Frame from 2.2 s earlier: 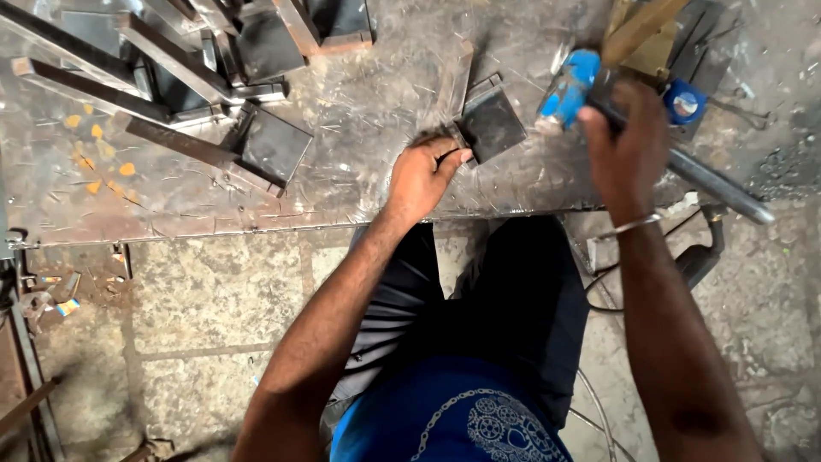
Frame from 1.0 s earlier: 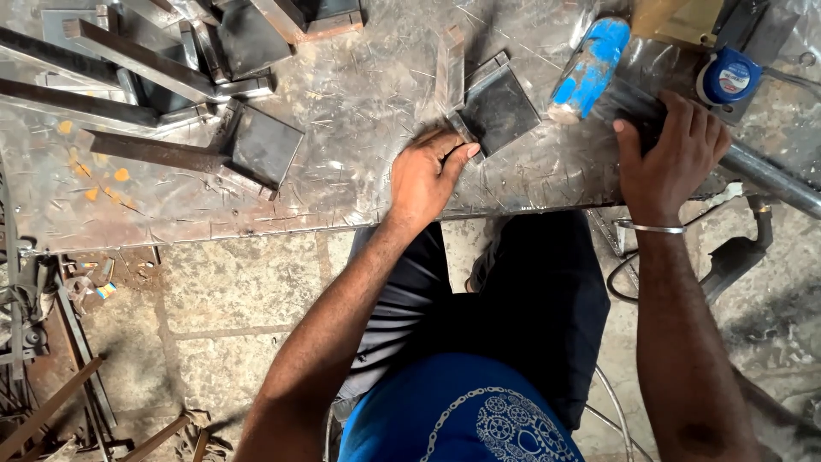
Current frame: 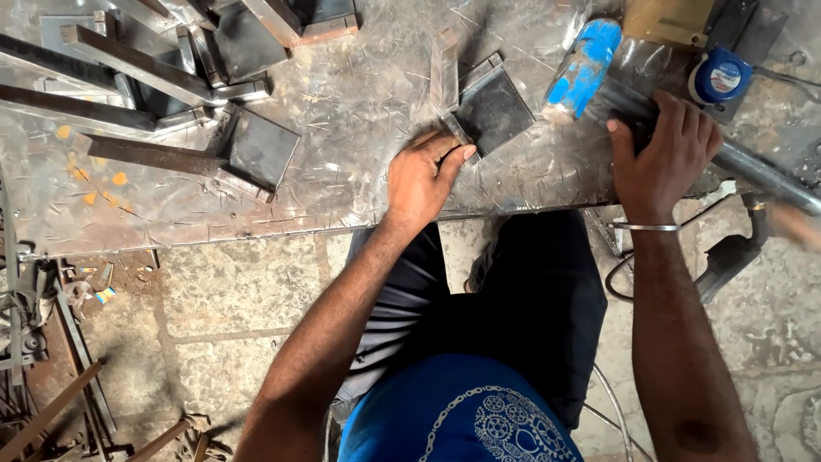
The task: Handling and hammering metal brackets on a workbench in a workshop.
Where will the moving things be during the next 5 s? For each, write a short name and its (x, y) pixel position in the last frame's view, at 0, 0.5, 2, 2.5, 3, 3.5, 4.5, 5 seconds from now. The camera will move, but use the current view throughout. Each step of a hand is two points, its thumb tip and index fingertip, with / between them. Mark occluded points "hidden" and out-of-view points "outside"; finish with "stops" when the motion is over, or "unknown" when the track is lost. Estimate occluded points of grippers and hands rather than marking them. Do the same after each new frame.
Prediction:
blue-headed hammer with metal handle: (622, 101) (622, 101) (549, 154) (583, 173) (578, 185) (563, 176) (617, 193) (579, 202)
steel bracket with square plate and upright tube: (472, 109) (475, 105) (462, 90) (469, 104) (469, 109) (465, 98) (454, 112) (464, 108)
left hand: (472, 149)/(465, 144) (473, 155)/(463, 151) (474, 160)/(469, 144) (463, 143)/(458, 141) (470, 149)/(460, 147) (471, 151)/(467, 138) (431, 138)/(428, 140) (459, 148)/(455, 136)
right hand: (612, 129)/(656, 102) (607, 123)/(654, 98) (547, 190)/(571, 202) (577, 203)/(582, 220) (567, 217)/(573, 226) (560, 207)/(576, 221) (615, 219)/(610, 229) (569, 219)/(576, 231)

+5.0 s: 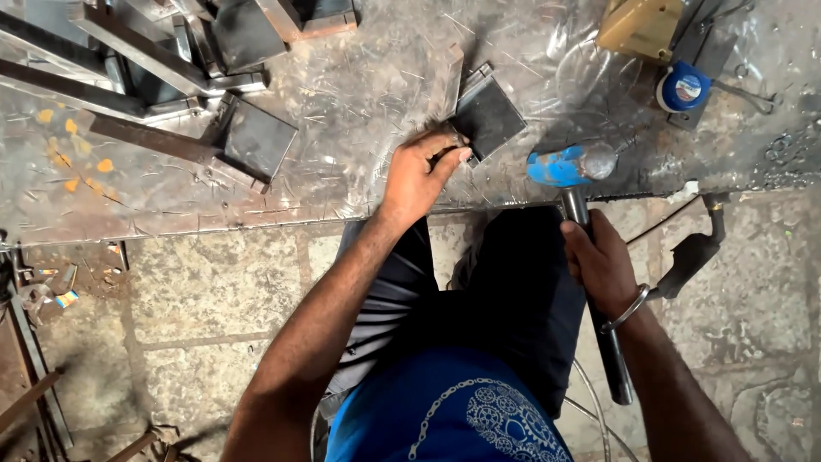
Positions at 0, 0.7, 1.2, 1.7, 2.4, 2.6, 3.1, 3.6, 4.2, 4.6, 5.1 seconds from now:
blue-headed hammer with metal handle: (576, 208) (573, 206) (591, 209) (616, 203) (618, 120) stops
steel bracket with square plate and upright tube: (473, 113) (471, 109) (472, 106) (475, 118) (482, 127) (498, 125) (464, 133) (467, 121) (452, 113) stops
left hand: (466, 152)/(462, 140) (475, 156)/(469, 143) (478, 165)/(474, 147) (472, 158)/(467, 146) (414, 74)/(431, 74) outside/(490, 23) (576, 16)/(574, 45) (441, 97)/(439, 119) (482, 149)/(473, 144) stops
right hand: (566, 223)/(571, 234) (564, 221)/(571, 236) (567, 225)/(562, 216) (599, 229)/(587, 213) (603, 130)/(638, 125) (609, 132)/(640, 121) (607, 131)/(637, 121) (609, 129)/(641, 117) (616, 126)/(643, 111) stops

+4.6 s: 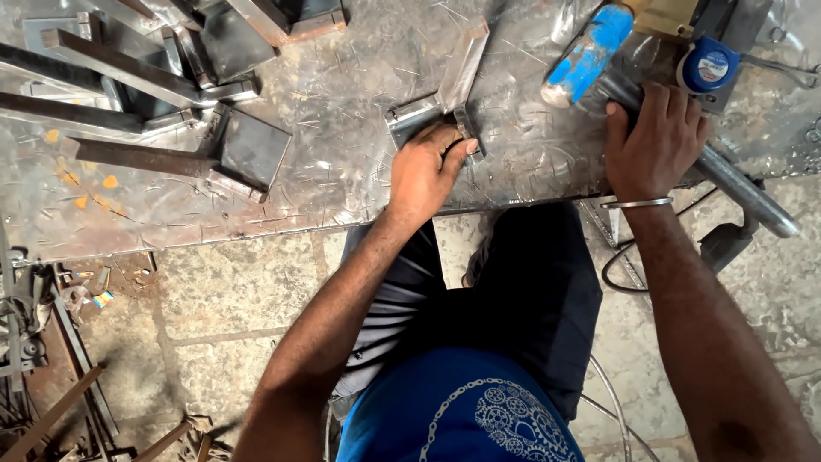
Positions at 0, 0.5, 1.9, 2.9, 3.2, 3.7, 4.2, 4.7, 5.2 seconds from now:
steel bracket with square plate and upright tube: (441, 110) (441, 111) (447, 108) (457, 109) (462, 113) (460, 135) (446, 137) (450, 113) (456, 110)
left hand: (474, 144)/(465, 140) (475, 145)/(466, 140) (484, 154)/(476, 145) (489, 156)/(477, 152) (494, 159)/(482, 155) (489, 177)/(484, 167) (483, 168)/(472, 163) (480, 156)/(475, 148) (490, 154)/(475, 155)
right hand: (614, 111)/(644, 94) (614, 110)/(645, 93) (612, 117)/(644, 115) (607, 118)/(640, 112) (612, 119)/(648, 106) outside (802, 4)/(746, 28) (575, 119)/(563, 107) (637, 135)/(671, 110)

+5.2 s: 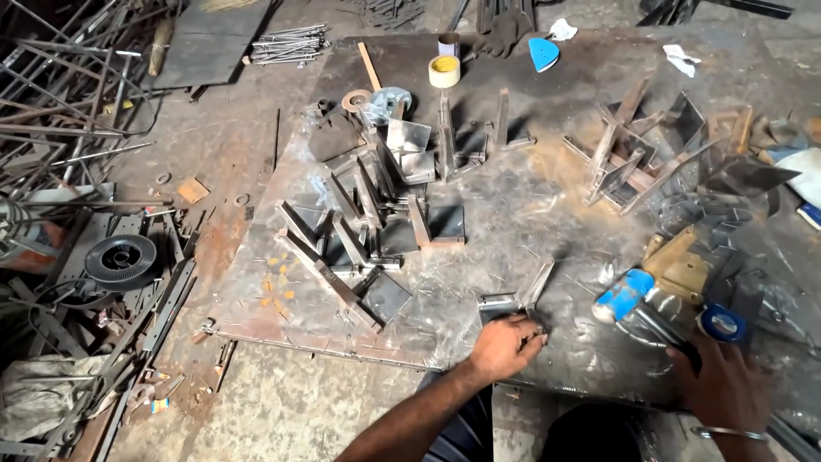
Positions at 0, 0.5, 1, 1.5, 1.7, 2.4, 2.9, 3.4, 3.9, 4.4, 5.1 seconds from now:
right hand: (669, 351)/(695, 336) (664, 343)/(698, 338) (664, 348)/(693, 340) (675, 359)/(698, 348) (675, 357)/(700, 350) (674, 354)/(707, 349) (600, 334)/(667, 289) (627, 347)/(684, 318) (657, 345)/(695, 332) (661, 346)/(693, 332) (664, 347)/(693, 333)

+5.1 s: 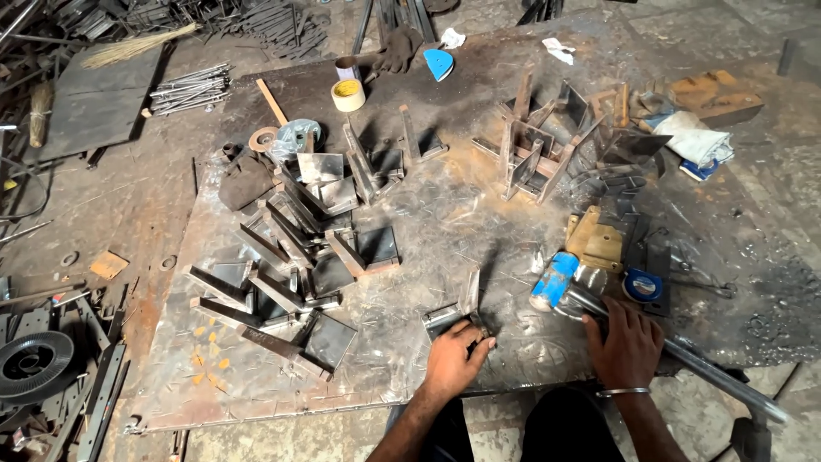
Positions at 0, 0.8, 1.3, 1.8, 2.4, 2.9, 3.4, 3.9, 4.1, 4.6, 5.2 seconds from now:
right hand: (587, 316)/(607, 298) (588, 318)/(609, 299) (588, 318)/(609, 299) (587, 317)/(608, 299) (606, 295)/(678, 231) (562, 314)/(598, 245) (488, 396)/(487, 324) (586, 335)/(611, 311) (595, 328)/(613, 313) stops

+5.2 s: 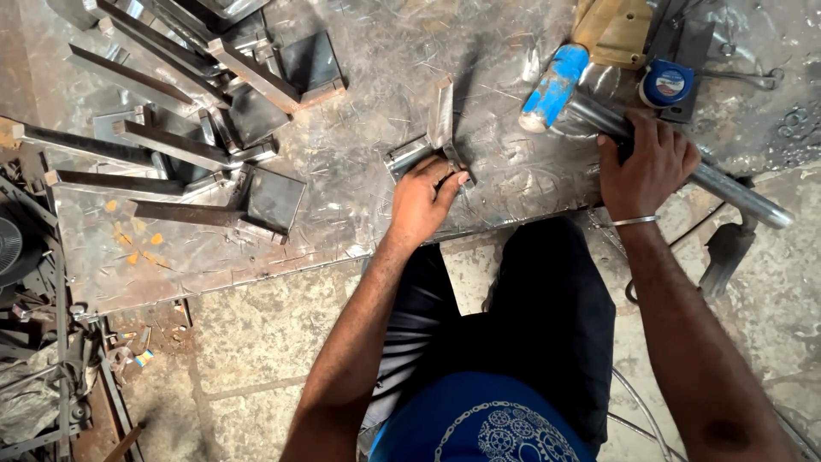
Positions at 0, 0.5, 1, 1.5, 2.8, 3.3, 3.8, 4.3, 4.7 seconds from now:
steel bracket with square plate and upright tube: (431, 148) (431, 148) (443, 137) (441, 136) (441, 141) (439, 142) (442, 140) (455, 140) (452, 146)
left hand: (466, 177)/(462, 170) (467, 177)/(460, 171) (479, 169)/(476, 161) (474, 167)/(468, 162) (476, 171)/(469, 166) (476, 172)/(468, 167) (477, 168)/(473, 161) (485, 169)/(477, 165) (478, 172)/(468, 171)
right hand: (605, 143)/(629, 121) (603, 141)/(627, 117) (613, 133)/(645, 107) (608, 129)/(639, 104) (614, 134)/(640, 111) (613, 137)/(638, 116) (609, 130)/(644, 108) (648, 200)/(697, 163) (763, 275)/(756, 263)

